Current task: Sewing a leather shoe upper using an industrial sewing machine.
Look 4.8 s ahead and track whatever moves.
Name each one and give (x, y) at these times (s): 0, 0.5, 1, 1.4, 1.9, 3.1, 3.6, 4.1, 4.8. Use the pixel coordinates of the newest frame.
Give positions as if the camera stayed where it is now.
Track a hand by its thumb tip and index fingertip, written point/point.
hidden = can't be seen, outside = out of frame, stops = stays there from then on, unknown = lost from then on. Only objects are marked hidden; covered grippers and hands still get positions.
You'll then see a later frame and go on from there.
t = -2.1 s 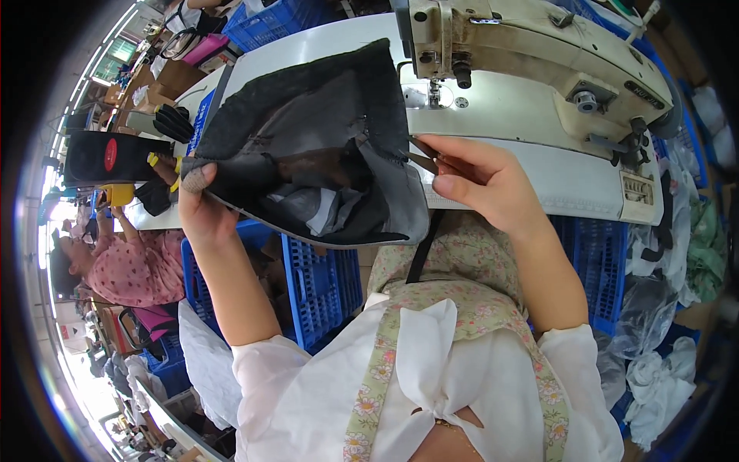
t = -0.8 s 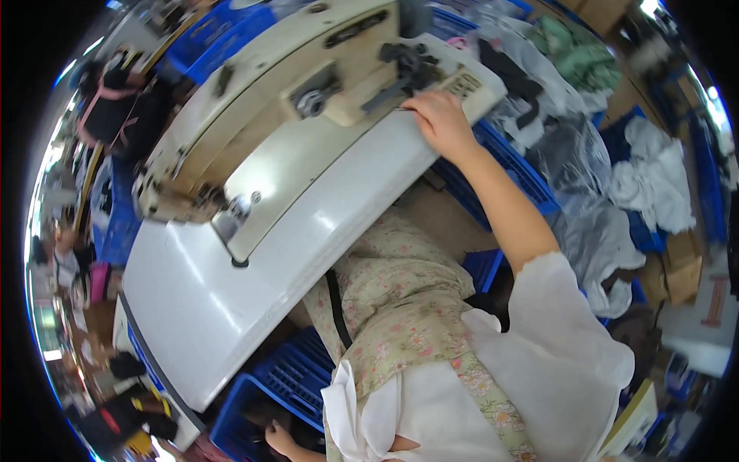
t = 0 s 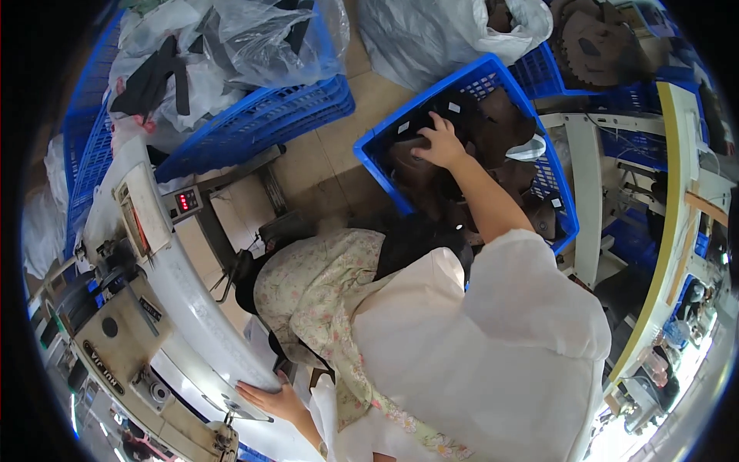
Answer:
brown leather boot upper with zipper: (430, 136) (302, 222) (248, 403) (262, 430) (269, 430) (273, 452) (274, 454) outside (301, 458)
left hand: (276, 373)/(236, 382) (288, 342)/(238, 333) (257, 423)/(250, 408) (279, 438)/(266, 414) (296, 436)/(275, 409) outside/(245, 439) outside/(268, 448) (339, 450)/(267, 447) (327, 428)/(312, 430)
right hand: (419, 146)/(425, 129) (373, 229)/(354, 205) (267, 336)/(234, 326) (280, 371)/(231, 350) (294, 371)/(264, 374) (280, 417)/(279, 410) (276, 391)/(284, 393) (274, 380)/(289, 390) (292, 421)/(283, 410)

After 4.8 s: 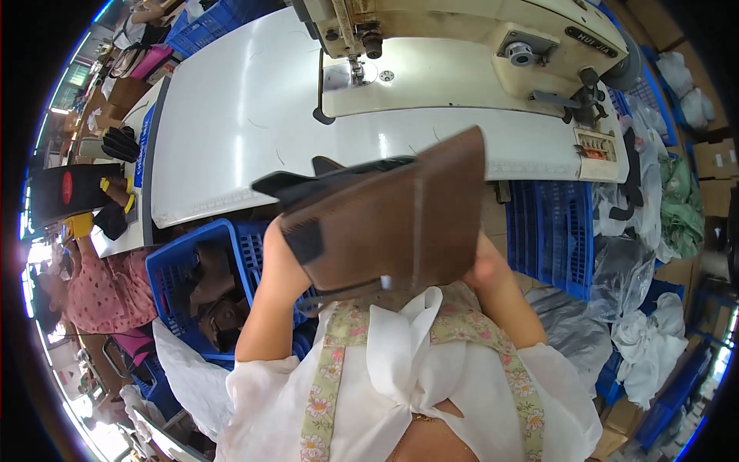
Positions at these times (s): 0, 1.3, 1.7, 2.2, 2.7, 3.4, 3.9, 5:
brown leather boot upper with zipper: (383, 225) (405, 256) (410, 249) (420, 234) (391, 229) (377, 207) (387, 170) (404, 201)
dark gray U-shaped strip: (632, 199) (632, 199) (632, 199) (632, 199) (632, 199) (625, 211) (663, 221) (592, 186)
left hand: (334, 230)/(325, 199) (373, 361)/(356, 198) (374, 332)/(370, 193) (367, 281)/(356, 213) (322, 259)/(313, 187) (278, 227)/(290, 164) (314, 220)/(297, 149) (347, 275)/(301, 171)
right hand: (472, 257)/(435, 213) (497, 228)/(444, 193) (468, 277)/(410, 255) (381, 287)/(336, 262) (408, 264)/(385, 233) (621, 211)/(626, 219) (646, 241)/(645, 234) (583, 206)/(580, 182)

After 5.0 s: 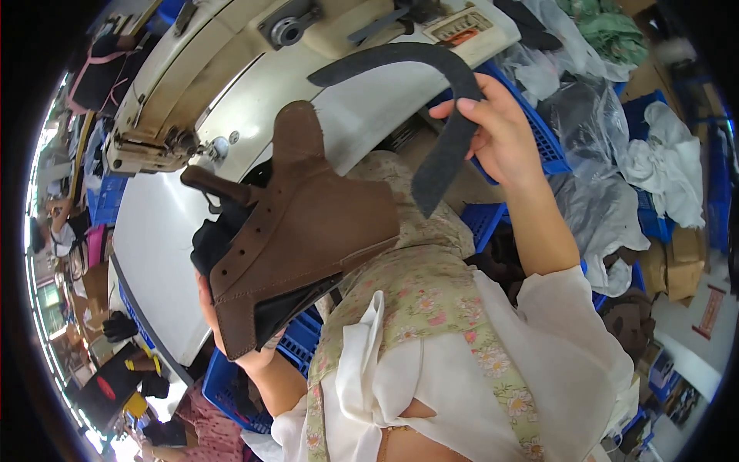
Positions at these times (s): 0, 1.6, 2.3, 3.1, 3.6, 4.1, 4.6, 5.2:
brown leather boot upper with zipper: (294, 237) (240, 220) (237, 253) (260, 255) (255, 250) (258, 249) (251, 249) (249, 238)
dark gray U-shaped strip: (460, 74) (230, 133) (245, 179) (282, 155) (236, 187) (217, 157) (250, 183) (293, 189)
left hand: (290, 328)/(207, 279) (256, 289)/(225, 281) (173, 248)/(162, 223) (248, 229)/(224, 190) (228, 204)/(217, 195) (232, 201)/(221, 194) (219, 191)/(228, 187) (228, 184)/(229, 185)
right hand: (465, 102)/(449, 78) (273, 156)/(261, 160) (300, 229)/(290, 216) (326, 174)/(319, 155) (261, 191)/(243, 170) (252, 159)/(235, 153) (262, 187)/(256, 173) (245, 165)/(254, 154)

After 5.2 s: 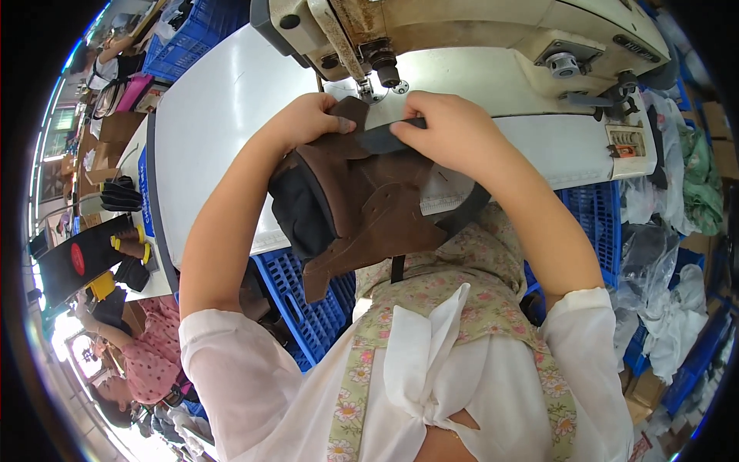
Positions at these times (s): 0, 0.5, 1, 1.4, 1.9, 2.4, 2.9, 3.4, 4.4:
dark gray U-shaped strip: (468, 206) (461, 186) (452, 163) (440, 203) (444, 201) (447, 197) stops
left hand: (354, 127)/(348, 125) (353, 125)/(345, 122) (354, 125)/(334, 126) stops
right hand: (404, 129)/(415, 123) (389, 119)/(412, 114) (376, 119)/(395, 115) (388, 129)/(404, 128) (390, 126)/(398, 121) (396, 120)/(407, 119) (390, 115)/(399, 113) (387, 123)/(399, 117) (385, 118)/(399, 110)

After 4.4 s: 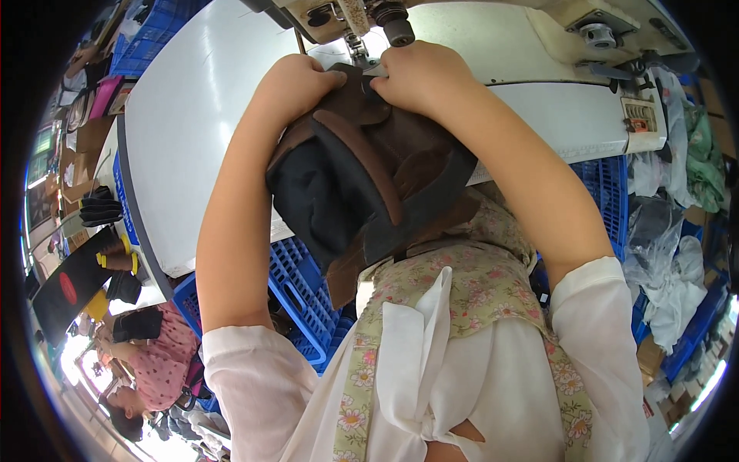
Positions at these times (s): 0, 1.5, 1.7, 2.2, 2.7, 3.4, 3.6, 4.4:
brown leather boot upper with zipper: (358, 167) (371, 151) stops
dark gray U-shaped strip: (458, 167) (463, 134) (467, 130) (468, 127) (467, 121) (464, 130) stops
left hand: (342, 81)/(318, 94) (342, 58)/(321, 74) (340, 57)/(319, 73) (339, 54)/(321, 70) (337, 52)/(322, 68) (337, 51)/(324, 58) (336, 57)/(322, 58) (334, 58)/(323, 58)
right hand: (381, 84)/(396, 75) (374, 52)/(394, 51) (373, 51)/(394, 50) (363, 49)/(384, 46) (358, 44)/(374, 43) (375, 59)/(395, 50) (375, 62)/(393, 48) (381, 60)/(393, 49)

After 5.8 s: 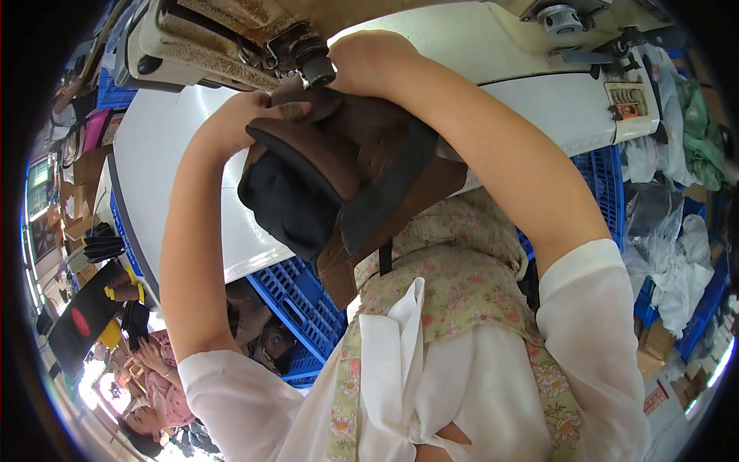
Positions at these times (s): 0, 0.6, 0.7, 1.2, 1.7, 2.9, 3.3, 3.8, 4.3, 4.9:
brown leather boot upper with zipper: (335, 173) (335, 171) (336, 172) (338, 170) (333, 165) (328, 162) (327, 162) (320, 154) (308, 156) (301, 146)
dark gray U-shaped strip: (420, 144) (423, 140) (423, 139) (423, 142) (418, 142) (408, 140) (410, 140) (404, 138) (392, 144) (384, 144)
left hand: (303, 112)/(270, 115) (309, 116)/(288, 118) (308, 115)/(286, 121) (308, 113)/(282, 115) (304, 109)/(278, 112) (289, 108)/(281, 117) (298, 120)/(284, 117) (287, 112)/(277, 106) (280, 108)/(273, 100) (272, 97)/(260, 96)
right hand: (325, 85)/(346, 69) (334, 95)/(351, 70) (333, 97)/(352, 74) (342, 90)/(353, 84) (337, 89)/(353, 83) (337, 79)/(349, 79) (338, 88)/(348, 85) (335, 85)/(346, 80) stops

